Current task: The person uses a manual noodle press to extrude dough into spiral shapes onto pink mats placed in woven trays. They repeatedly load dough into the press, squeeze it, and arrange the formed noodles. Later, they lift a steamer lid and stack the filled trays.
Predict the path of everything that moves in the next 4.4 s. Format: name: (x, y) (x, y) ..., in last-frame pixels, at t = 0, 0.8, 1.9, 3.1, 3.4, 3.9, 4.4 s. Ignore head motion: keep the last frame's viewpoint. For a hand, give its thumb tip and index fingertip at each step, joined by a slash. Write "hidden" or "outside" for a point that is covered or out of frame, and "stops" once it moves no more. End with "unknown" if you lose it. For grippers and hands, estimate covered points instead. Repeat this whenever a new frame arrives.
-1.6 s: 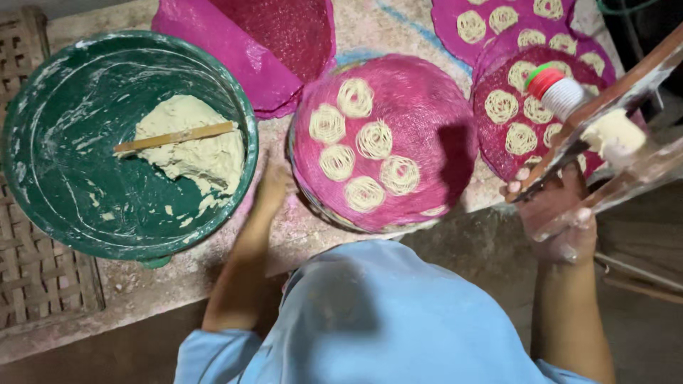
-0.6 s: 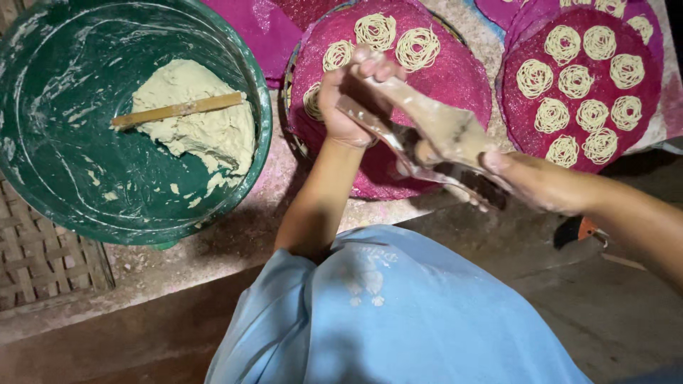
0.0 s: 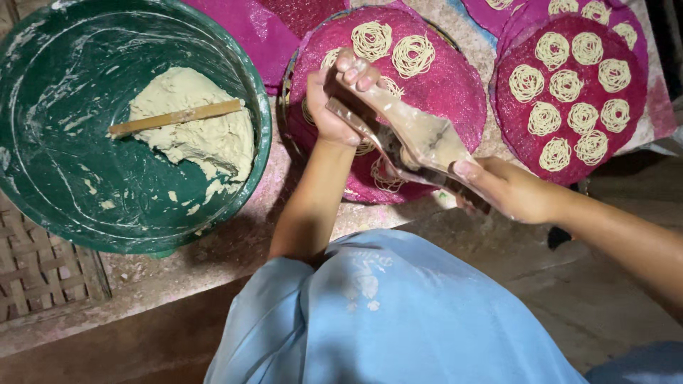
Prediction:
wooden noodle press: (418, 141) (444, 115) (438, 87) (479, 94) (471, 131) (469, 125) (473, 118)
left hand: (328, 71)/(342, 76) (376, 153)/(379, 119) (355, 18)/(372, 33) (402, 73)/(416, 61) (381, 51)/(404, 77) (378, 45)/(402, 74) (391, 44)/(415, 62)
right hand: (463, 163)/(466, 200) (482, 147)/(476, 170) (479, 103)/(484, 137) (517, 121)/(506, 154) (513, 148)/(517, 186) (508, 144)/(512, 170) (512, 139)/(524, 168)

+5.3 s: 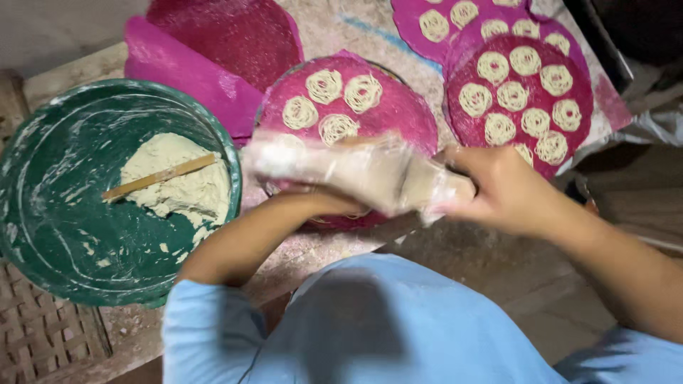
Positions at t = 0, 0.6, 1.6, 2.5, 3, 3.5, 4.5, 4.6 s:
wooden noodle press: (368, 176) (293, 289) (63, 195) (14, 225) (5, 226) (17, 222) (103, 201) (115, 202)
flat bamboo spatula: (160, 177) (160, 177) hidden (148, 172) (202, 206) (189, 242) (67, 224) (60, 236)
left hand: (396, 189)/(402, 170) (242, 280)/(248, 257) (100, 204)/(88, 198) (49, 223)/(31, 221) (40, 224)/(13, 218) (51, 222)/(22, 216) (127, 218)/(112, 189) (138, 223)/(107, 185)
right hand: (442, 210)/(447, 168) (353, 278)/(369, 253) (97, 203)/(81, 184) (191, 163)/(174, 159) (225, 196)/(227, 193) (216, 232)/(205, 235) (117, 216)/(129, 199) (104, 223)/(104, 206)

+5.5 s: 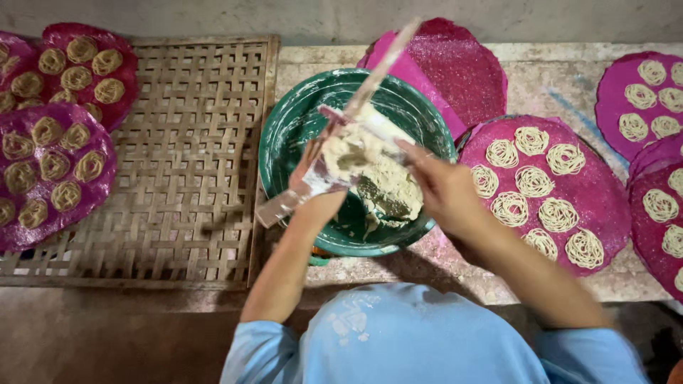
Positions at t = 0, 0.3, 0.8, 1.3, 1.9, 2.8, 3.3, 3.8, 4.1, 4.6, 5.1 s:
wooden noodle press: (339, 144) (325, 133) (292, 114) (531, 203) (637, 283) outside outside (649, 227) (614, 220) (627, 218) (611, 209)
flat bamboo spatula: (393, 156) (373, 181) (394, 182) (395, 169) stops
woven tray with pink mat of raw noodle spirals: (542, 194) (542, 194) (542, 194) (542, 194) (542, 194) (500, 200) (529, 197) stops
left hand: (352, 164)/(335, 131) (344, 149)/(319, 105) (315, 134)/(293, 107) (448, 247)/(460, 230) (554, 288)/(575, 251) (436, 187)/(436, 166) (532, 251)/(506, 203) (561, 159)/(587, 152) (527, 153)/(543, 156) (534, 151)/(548, 154) (513, 177)/(522, 199)
right hand: (412, 170)/(400, 137) (406, 199)/(396, 176) (412, 190)/(402, 171) (609, 196)/(551, 137) (652, 328)/outside outside outside/(637, 277) (680, 255)/(623, 277) (636, 249)/(607, 285) (647, 245)/(629, 285) (638, 239)/(613, 255)

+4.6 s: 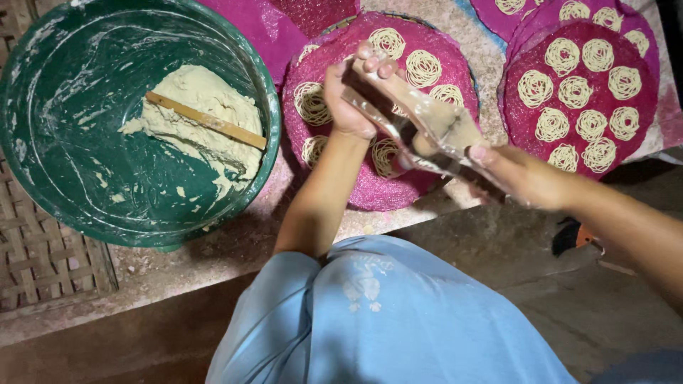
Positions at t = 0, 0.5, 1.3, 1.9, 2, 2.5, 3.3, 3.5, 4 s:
wooden noodle press: (432, 130) (432, 116) (398, 152) (382, 151) (384, 158) (392, 132) (453, 8) (444, 2) (443, 17)
left hand: (343, 61)/(358, 62) (368, 91)/(390, 113) (278, 95)/(313, 105) (266, 100)/(298, 109) (270, 113)/(301, 121) (319, 107)/(358, 127) (303, 236)/(299, 220) (316, 235)/(319, 229) (355, 220)/(358, 202)
right hand: (479, 148)/(475, 190) (475, 141)/(463, 161) (444, 155)/(447, 187) (426, 157)/(433, 175) (428, 163)/(443, 197) (438, 150)/(440, 172) (466, 18)/(497, 9) (454, 21)/(483, 6) (523, 199)/(531, 182)

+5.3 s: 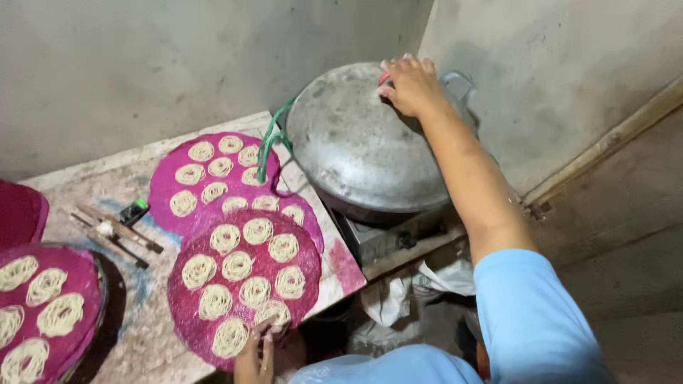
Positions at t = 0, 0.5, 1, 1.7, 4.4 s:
metal steamer lid: (376, 137) (448, 116) (512, 98) (472, 132) hidden
stack of steamed noodle trays with green rope handles: hidden (363, 150) (363, 150) (363, 150) outside
left hand: (268, 335)/(270, 318) (285, 310)/(281, 292) (366, 281)/(359, 265) (376, 275)/(369, 259) unknown

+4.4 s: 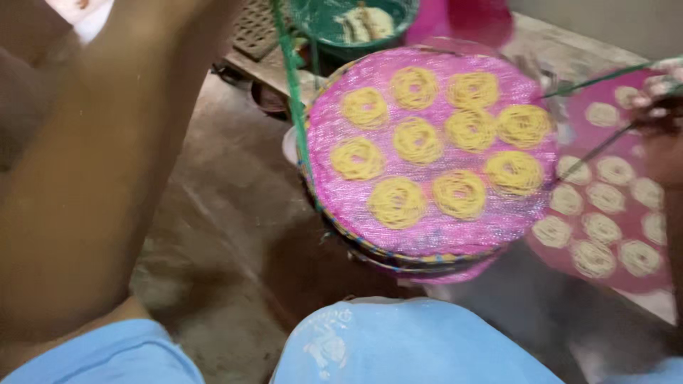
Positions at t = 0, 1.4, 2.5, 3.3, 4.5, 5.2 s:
stack of steamed noodle trays with green rope handles: (429, 160) outside (265, 14) (265, 14) (265, 14) (268, 19)
right hand: (669, 68)/(660, 74) outside outside outside (253, 3)/(261, 3) (292, 20)/(291, 22)

